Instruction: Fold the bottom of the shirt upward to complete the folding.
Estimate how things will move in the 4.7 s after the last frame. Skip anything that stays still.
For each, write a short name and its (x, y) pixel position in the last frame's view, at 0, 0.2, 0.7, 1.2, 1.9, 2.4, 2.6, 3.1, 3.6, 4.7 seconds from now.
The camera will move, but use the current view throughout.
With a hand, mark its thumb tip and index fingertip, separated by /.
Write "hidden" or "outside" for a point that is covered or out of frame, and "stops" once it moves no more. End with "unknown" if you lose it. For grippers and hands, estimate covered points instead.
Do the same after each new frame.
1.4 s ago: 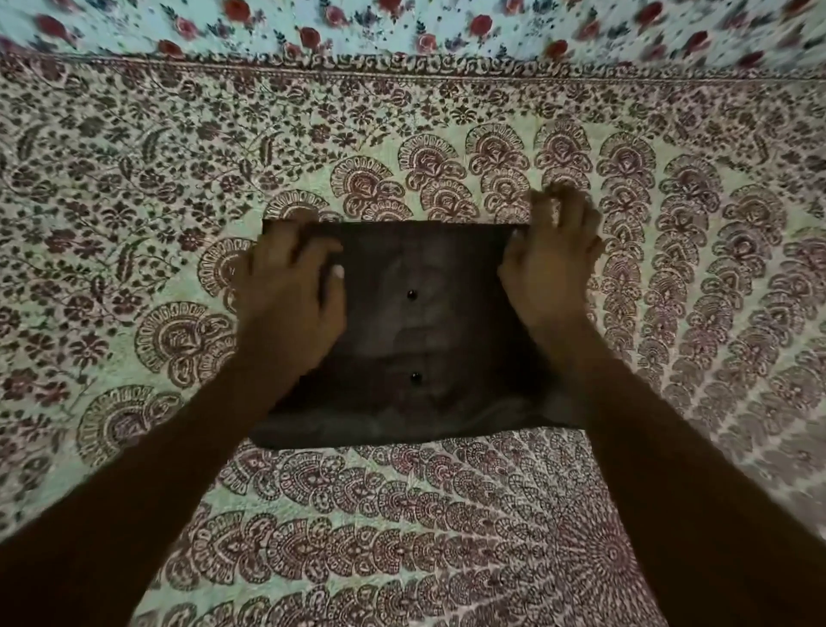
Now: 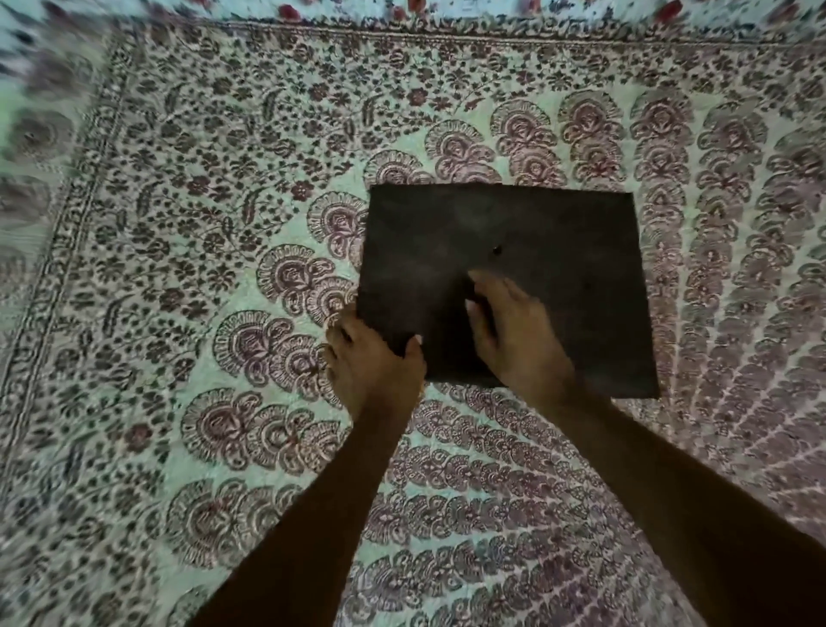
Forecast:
folded dark brown shirt: (503, 287) (511, 286) (511, 304) (356, 623) outside outside outside outside stops
left hand: (416, 342)/(349, 311) (430, 322)/(414, 310) (406, 387)/(415, 383) (213, 563)/(273, 556) outside outside outside outside outside outside
right hand: (467, 301)/(471, 280) (394, 248)/(438, 270) (489, 340)/(500, 296) outside outside outside outside outside outside outside

